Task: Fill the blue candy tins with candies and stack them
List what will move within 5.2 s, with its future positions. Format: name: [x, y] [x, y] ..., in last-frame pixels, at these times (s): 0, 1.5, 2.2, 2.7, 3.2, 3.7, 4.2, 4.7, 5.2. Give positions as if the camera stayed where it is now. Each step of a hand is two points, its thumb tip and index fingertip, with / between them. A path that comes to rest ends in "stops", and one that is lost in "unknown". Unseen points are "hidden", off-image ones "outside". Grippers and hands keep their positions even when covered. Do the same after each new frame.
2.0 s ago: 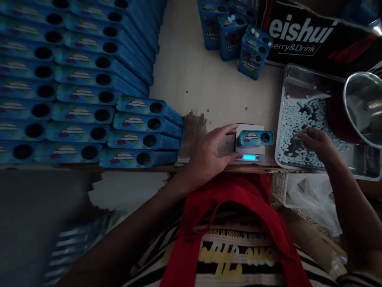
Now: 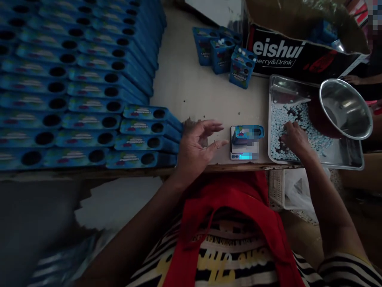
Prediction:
blue candy tin: [248, 134] [176, 84] [155, 102] stops
blue candy tin: [242, 68] [242, 68] [241, 72] [249, 136] [249, 136] [249, 136] [249, 136] [249, 136] [254, 138]
left hand: [227, 141]/[220, 125] [183, 84]/[186, 70] [175, 121]/[183, 106] [200, 138]/[208, 118] [211, 151]/[222, 137] [217, 146]/[229, 131] [234, 148]/[235, 131] [229, 144]/[226, 128] [251, 144]/[256, 128]
right hand: [284, 137]/[282, 129] [266, 93]/[264, 86] [247, 80]/[248, 82] [262, 142]/[261, 137] [268, 142]/[268, 123] [285, 134]/[290, 135] [279, 130]/[283, 130] [269, 120]/[268, 123] [256, 64]/[255, 69]

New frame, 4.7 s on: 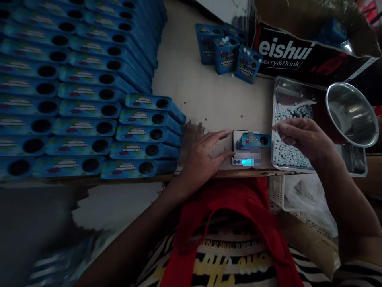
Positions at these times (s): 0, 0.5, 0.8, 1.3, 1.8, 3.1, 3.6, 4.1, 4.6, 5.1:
blue candy tin: [254, 142] [258, 143] [220, 95] [164, 90] [159, 92] stops
blue candy tin: [248, 65] [248, 65] [246, 65] [248, 107] [252, 143] [253, 142] [285, 131] [285, 122] [273, 127] [247, 142]
left hand: [231, 150]/[230, 132] [254, 150]/[261, 133] [220, 102]/[223, 86] [172, 94]/[168, 81] [196, 146]/[202, 131] [241, 152]/[235, 135] [275, 123]/[284, 121] [276, 121]/[283, 123] [262, 127]/[263, 120] [244, 153]/[231, 128]
right hand: [276, 127]/[274, 129] [262, 64]/[261, 70] [256, 66]/[255, 66] [258, 101]/[257, 102] [270, 144]/[268, 142] [292, 132]/[292, 132] [296, 119]/[286, 126] [289, 121]/[285, 124] [281, 129]/[279, 125] [281, 125]/[286, 132]

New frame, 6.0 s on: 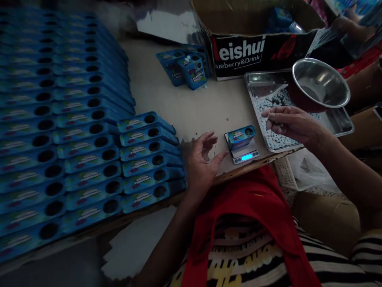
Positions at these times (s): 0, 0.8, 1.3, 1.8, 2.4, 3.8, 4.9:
blue candy tin: [242, 137] [254, 124] [269, 106] [244, 134] [245, 133] [244, 133] [246, 131]
left hand: [226, 151]/[213, 134] [252, 133]/[259, 127] [262, 109]/[267, 105] [244, 140]/[232, 132] [225, 159]/[209, 143] [239, 139]/[228, 124] [256, 130]/[256, 121]
right hand: [263, 117]/[263, 117] [269, 111]/[269, 111] [273, 111]/[272, 113] [268, 116]/[267, 114] [265, 119]/[263, 114] [252, 118]/[246, 122] [274, 104]/[271, 109]

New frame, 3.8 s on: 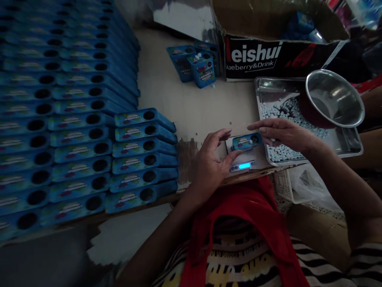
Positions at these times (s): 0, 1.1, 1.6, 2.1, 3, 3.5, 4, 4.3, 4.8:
blue candy tin: [245, 143] [249, 139] [169, 78] [148, 107] stops
blue candy tin: [203, 69] [203, 69] [203, 69] [202, 69] [245, 144] stops
left hand: [239, 149]/[230, 131] [259, 140]/[260, 132] [175, 85]/[177, 67] [143, 113]/[147, 100] [215, 103]/[213, 98] [213, 88]/[214, 86] [268, 114]/[277, 104] [264, 124]/[282, 108] [243, 140]/[243, 130]
right hand: [256, 130]/[249, 132] [282, 117]/[278, 120] [259, 98]/[257, 100] [212, 68]/[207, 64] [254, 146]/[250, 144] [267, 129]/[267, 128] [278, 113]/[267, 116] [270, 130]/[269, 122] [255, 138]/[254, 131]

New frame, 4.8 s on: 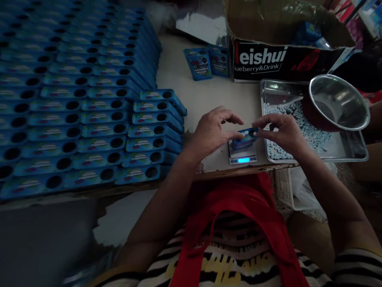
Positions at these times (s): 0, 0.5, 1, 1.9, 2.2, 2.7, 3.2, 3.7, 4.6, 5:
blue candy tin: [245, 138] [244, 139] [244, 137] [245, 138] [245, 138] [245, 138] [245, 138] [243, 138] [162, 85] hidden
blue candy tin: [199, 64] [199, 64] [199, 64] [199, 64] [199, 64] [199, 64] [199, 64] [199, 64] [199, 63] [207, 73]
left hand: [242, 134]/[242, 124] [255, 136]/[258, 131] [239, 134]/[237, 130] [221, 154]/[221, 145] [221, 154]/[222, 145] [219, 155]/[219, 142] [222, 154]/[220, 142] [244, 146]/[239, 131] [163, 89]/[173, 83] [177, 102]/[187, 101]
right hand: [253, 132]/[253, 125] [280, 146]/[278, 137] [284, 140]/[286, 139] [256, 117]/[264, 120] [249, 128]/[254, 128] [261, 128]/[260, 123] [265, 117]/[270, 119] [238, 127]/[248, 131] [208, 63]/[207, 57] [211, 71]/[214, 76]

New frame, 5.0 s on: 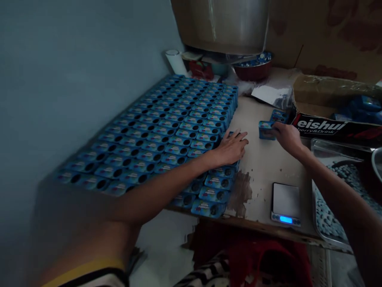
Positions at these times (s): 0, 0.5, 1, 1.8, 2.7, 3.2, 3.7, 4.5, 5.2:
blue candy tin: [268, 130] [293, 197] [292, 197] [292, 197] [294, 198] [289, 196] [326, 179] [293, 186] [290, 200]
left hand: [242, 149]/[247, 147] [253, 187]/[262, 179] [260, 188]/[256, 169] [266, 190]/[267, 178] [288, 209]/[284, 185] [291, 205]/[282, 189] [326, 184]/[332, 188] [297, 196]/[286, 179] [260, 199]/[253, 183]
right hand: [273, 131]/[272, 133] [300, 204]/[296, 202] [334, 202]/[335, 195] [334, 189]/[339, 191] [325, 192]/[328, 191] [334, 198]/[333, 199] [342, 176]/[331, 181] [333, 192]/[331, 191] [324, 193]/[328, 199]

